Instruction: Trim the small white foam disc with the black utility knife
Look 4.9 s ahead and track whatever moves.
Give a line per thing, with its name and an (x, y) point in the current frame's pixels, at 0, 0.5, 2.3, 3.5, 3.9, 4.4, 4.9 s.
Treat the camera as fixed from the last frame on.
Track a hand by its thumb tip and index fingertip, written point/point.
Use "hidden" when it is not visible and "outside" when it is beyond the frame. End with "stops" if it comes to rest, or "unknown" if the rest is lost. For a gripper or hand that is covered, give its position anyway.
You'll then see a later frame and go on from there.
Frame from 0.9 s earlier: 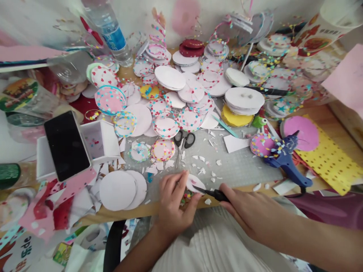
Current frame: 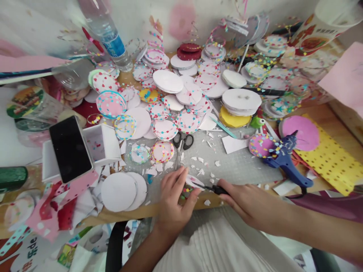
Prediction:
small white foam disc with beads: (194, 182) (201, 185) (172, 184) (184, 179) (182, 182) (176, 174) (176, 174)
black utility knife: (221, 190) (237, 201) (248, 201) (215, 184) (213, 179) (219, 180) (210, 171)
left hand: (196, 188)/(190, 169) (209, 195)/(195, 171) (178, 191)/(163, 168) (182, 189)/(184, 171) (179, 186)/(182, 168) (170, 176)/(177, 162) (170, 174)/(178, 159)
right hand: (221, 194)/(219, 194) (238, 205)/(231, 200) (253, 216)/(243, 199) (198, 183)/(201, 174) (196, 181)/(199, 173) (217, 186)/(208, 179) (208, 176)/(205, 174)

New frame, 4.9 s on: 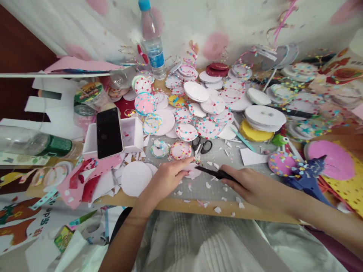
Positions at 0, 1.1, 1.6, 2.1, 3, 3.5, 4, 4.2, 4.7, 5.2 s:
small white foam disc with beads: (192, 171) (191, 175) (200, 179) (200, 179) (198, 174) (204, 183) (190, 182) (191, 184) (191, 189) (193, 190)
black utility knife: (226, 176) (238, 173) (215, 178) (215, 179) (235, 181) (226, 193) (228, 197) (223, 198) (229, 214) (231, 214)
left hand: (186, 171)/(197, 157) (186, 176)/(187, 167) (196, 181)/(194, 181) (199, 189)/(199, 186) (191, 169)/(195, 163) (204, 192)/(194, 163) (199, 189)/(190, 167) (194, 192)/(191, 168) (198, 202)/(185, 185) (200, 204)/(187, 187)
right hand: (223, 180)/(220, 179) (233, 179)/(232, 181) (202, 184)/(207, 181) (204, 180)/(208, 181) (230, 186)/(230, 187) (210, 182)/(213, 180) (222, 188)/(222, 200) (224, 198)/(213, 193) (226, 219)/(211, 193) (230, 220)/(213, 194)

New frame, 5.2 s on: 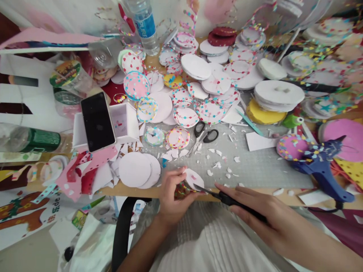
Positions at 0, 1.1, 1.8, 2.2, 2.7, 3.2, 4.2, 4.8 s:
black utility knife: (234, 203) (245, 207) (242, 203) (243, 200) (238, 194) (237, 197) (238, 194) (236, 192)
left hand: (202, 193)/(187, 177) (204, 188)/(195, 180) (205, 188)/(195, 179) (204, 187)/(194, 178) (203, 187)/(192, 179) (204, 189)/(192, 180) (203, 186)/(192, 179) (201, 184)/(189, 174)
right hand: (233, 209)/(215, 184) (243, 211)/(225, 192) (243, 203)/(222, 185) (242, 201)/(223, 186) (240, 195)/(219, 183) (238, 198)/(218, 184) (239, 195)/(220, 181) (235, 193)/(217, 180)

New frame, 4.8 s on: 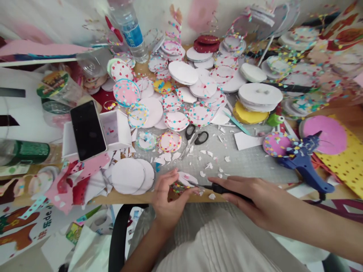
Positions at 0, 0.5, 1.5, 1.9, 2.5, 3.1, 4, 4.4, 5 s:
small white foam disc with beads: (187, 180) (183, 179) (188, 180) (185, 179) (184, 178) (188, 182) (185, 190) (179, 187) (186, 179)
black utility knife: (226, 191) (218, 192) (228, 193) (221, 189) (219, 188) (210, 174) (212, 182) (221, 169) (208, 179)
left hand: (193, 186)/(180, 177) (187, 187)/(175, 177) (195, 186)/(183, 178) (191, 183)/(178, 176) (190, 181)/(178, 174) (194, 192)/(181, 171) (185, 196)/(185, 176) (179, 200)/(172, 173) (195, 189)/(180, 166)
right hand: (225, 192)/(208, 181) (219, 194)/(202, 182) (227, 196)/(210, 182) (220, 190)/(205, 180) (221, 191)/(206, 181) (196, 184)/(202, 181) (199, 197)/(201, 181) (203, 167)/(209, 164) (191, 176)/(198, 173)

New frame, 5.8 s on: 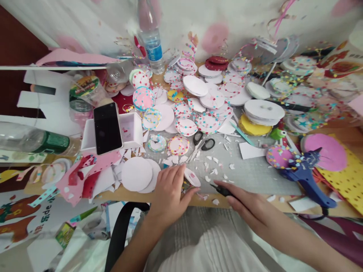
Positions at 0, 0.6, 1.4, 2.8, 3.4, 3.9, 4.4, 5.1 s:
small white foam disc with beads: (192, 178) (194, 180) (196, 181) (197, 181) (196, 180) (195, 179) (214, 173) (198, 176)
black utility knife: (230, 195) (227, 203) (234, 204) (233, 202) (232, 189) (227, 191) (246, 176) (218, 176)
left hand: (196, 187)/(189, 165) (195, 190)/(192, 169) (199, 193)/(196, 171) (198, 190)/(196, 172) (198, 188)/(196, 169) (196, 189)/(195, 169) (221, 188)/(212, 172) (199, 187)/(197, 167)
right hand: (228, 198)/(214, 182) (227, 207)/(210, 185) (231, 208)/(214, 190) (231, 204)/(214, 192) (230, 191)/(214, 191) (230, 195)/(221, 198) (236, 174)/(229, 173) (208, 175)/(208, 173)

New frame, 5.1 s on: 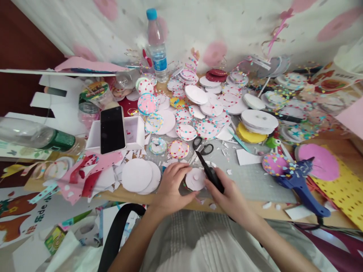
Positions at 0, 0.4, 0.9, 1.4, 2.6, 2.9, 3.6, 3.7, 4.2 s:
small white foam disc with beads: (196, 179) (199, 180) (199, 181) (199, 182) (192, 188) (185, 178) (186, 180) stops
black utility knife: (216, 180) (227, 197) (228, 198) (237, 199) (207, 184) (218, 198) (215, 203) (214, 204) (211, 204)
left hand: (196, 190)/(195, 170) (201, 194)/(197, 172) (200, 192)/(196, 173) (199, 193)/(195, 174) (202, 202)/(195, 175) (193, 189)/(187, 164) (190, 190)/(189, 166) (190, 190)/(189, 167) (190, 191)/(187, 169)
right hand: (206, 178)/(206, 177) (225, 200)/(222, 201) (226, 201)/(226, 201) (235, 204)/(233, 201) (195, 181)/(198, 183) (215, 192)/(207, 192) (212, 206)/(207, 204) (211, 207)/(208, 207) (211, 208)/(212, 205)

